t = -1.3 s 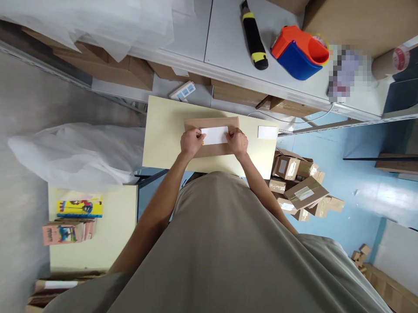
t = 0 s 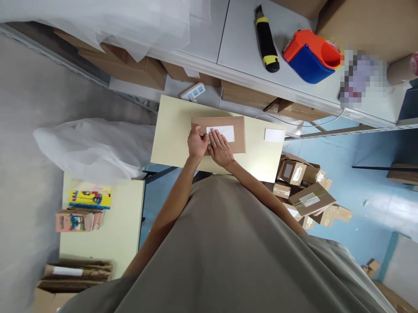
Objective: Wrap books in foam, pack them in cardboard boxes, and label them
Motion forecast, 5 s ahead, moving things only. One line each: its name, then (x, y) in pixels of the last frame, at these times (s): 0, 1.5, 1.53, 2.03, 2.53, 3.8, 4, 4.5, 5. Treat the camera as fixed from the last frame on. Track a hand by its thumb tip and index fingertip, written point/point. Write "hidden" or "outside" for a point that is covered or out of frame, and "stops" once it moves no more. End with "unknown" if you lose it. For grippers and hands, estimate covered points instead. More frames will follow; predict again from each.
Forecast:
taped brown cardboard box: (219, 135) (219, 135) (219, 135) (219, 135) (218, 137) (245, 181) (253, 188) (301, 203) (313, 204)
white label: (221, 134) (219, 134) (219, 134) (218, 133) (219, 134) (252, 169) (263, 174) (308, 192) (319, 194)
left hand: (205, 135)/(202, 127) (211, 143)/(212, 133) (211, 144)/(211, 133) (212, 147)/(210, 135) (196, 155)/(192, 145) (225, 185)/(223, 180) (232, 189)/(229, 185) (287, 209)/(281, 204) (301, 211)/(296, 207)
right hand: (208, 146)/(209, 131) (218, 143)/(216, 131) (218, 143)/(217, 130) (216, 145)/(213, 134) (241, 142)/(241, 137) (267, 197)/(264, 185) (278, 203)/(274, 191) (319, 214)/(318, 202) (332, 213)/(328, 203)

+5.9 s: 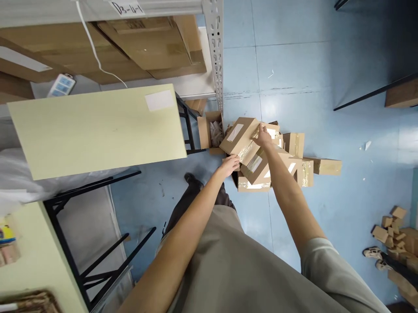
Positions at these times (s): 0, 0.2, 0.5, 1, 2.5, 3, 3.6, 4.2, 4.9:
yellow book with blue spine: (6, 233) (6, 233) (6, 233) (6, 233) (6, 233) (6, 233) (6, 233) (9, 228) outside
left hand: (243, 157)/(239, 157) (239, 155)/(237, 155) (232, 155)/(230, 151) (234, 158)/(233, 150) (50, 228)/(77, 219) outside outside outside outside
right hand: (249, 137)/(259, 123) (250, 137)/(258, 122) (247, 134)/(255, 120) (246, 131)/(253, 118) (129, 192)/(143, 174) outside outside (11, 249)/(5, 245) outside

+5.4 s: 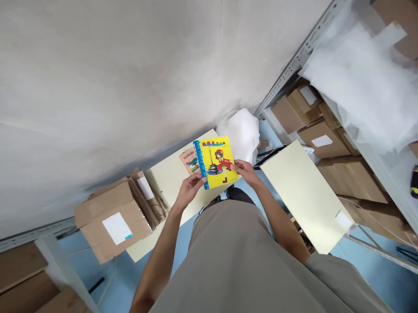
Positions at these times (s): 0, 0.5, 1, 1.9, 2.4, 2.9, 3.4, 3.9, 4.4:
yellow book with blue spine: (217, 162) (269, 175) (326, 186) (343, 184) (351, 192) (343, 190) (345, 194) (346, 193) (345, 199)
left hand: (207, 178)/(203, 182) (267, 178)/(260, 176) (337, 192)/(319, 185) (357, 203)/(353, 198) (373, 195)/(352, 190) (357, 199)/(347, 197) (362, 192)/(344, 183) (360, 195)/(344, 188) (358, 194)/(350, 190)
right hand: (230, 165)/(227, 164) (288, 191)/(281, 188) (352, 205)/(336, 200) (365, 193)/(351, 192) (380, 204)/(361, 201) (359, 198)/(346, 192) (374, 207)/(356, 198) (371, 209)/(359, 200) (369, 211)/(366, 203)

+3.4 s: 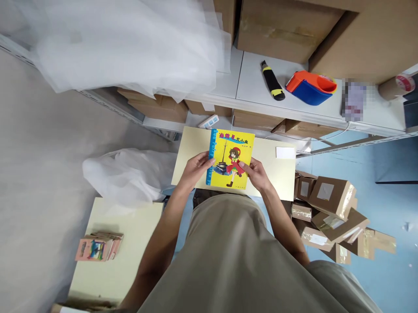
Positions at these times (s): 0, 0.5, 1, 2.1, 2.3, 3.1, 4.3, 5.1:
yellow book with blue spine: (230, 159) (228, 160) (224, 171) (219, 169) (220, 165) (243, 165) (197, 164) (199, 151)
left hand: (218, 159)/(216, 153) (215, 166)/(212, 162) (206, 172)/(207, 167) (206, 169)/(200, 174) (195, 165)/(201, 167) (231, 186)/(248, 181) unknown
right hand: (239, 164)/(234, 159) (239, 168)/(235, 160) (237, 173)/(234, 164) (235, 170)/(236, 172) (241, 168)/(236, 171) (234, 169)/(228, 164) (201, 184)/(202, 185) (208, 151)/(211, 155)

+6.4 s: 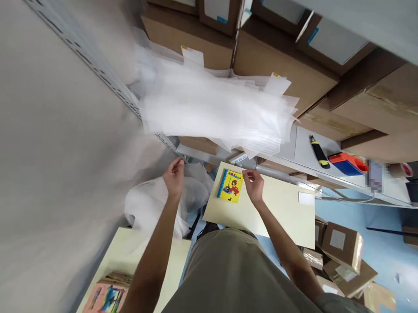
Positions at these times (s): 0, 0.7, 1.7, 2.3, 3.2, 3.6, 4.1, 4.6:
long white foam sheet: hidden hidden hidden hidden (158, 206) (149, 207) (158, 204) (141, 206)
left hand: (182, 161)/(181, 159) (168, 126)/(159, 116) (194, 126)/(188, 113) (185, 140)/(180, 127) (159, 221)/(156, 214) (153, 219)/(155, 211) (147, 224)/(149, 218) (145, 227)/(147, 215)
right hand: (244, 171)/(244, 173) (227, 130)/(227, 129) (231, 123)/(237, 122) (233, 127)/(233, 117) (182, 209)/(180, 205) (162, 215)/(159, 209) (171, 208)/(170, 209) (156, 222)/(146, 201)

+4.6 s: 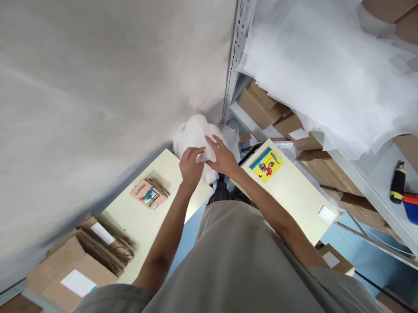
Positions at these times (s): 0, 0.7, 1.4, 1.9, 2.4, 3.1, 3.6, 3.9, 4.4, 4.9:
long white foam sheet: (198, 139) (194, 126) (258, 124) (288, 178) (277, 188) (273, 192) (284, 203) (284, 207) stops
left hand: (198, 158)/(203, 149) (203, 141)/(204, 128) unknown
right hand: (207, 159)/(206, 137) (213, 135)/(202, 123) (297, 129)/(291, 116) (321, 204)/(312, 205) (295, 216)/(292, 212) (281, 200)/(276, 196) (318, 225)/(311, 225) (314, 233)/(308, 234) (301, 224)/(303, 219) (290, 219)/(296, 216)

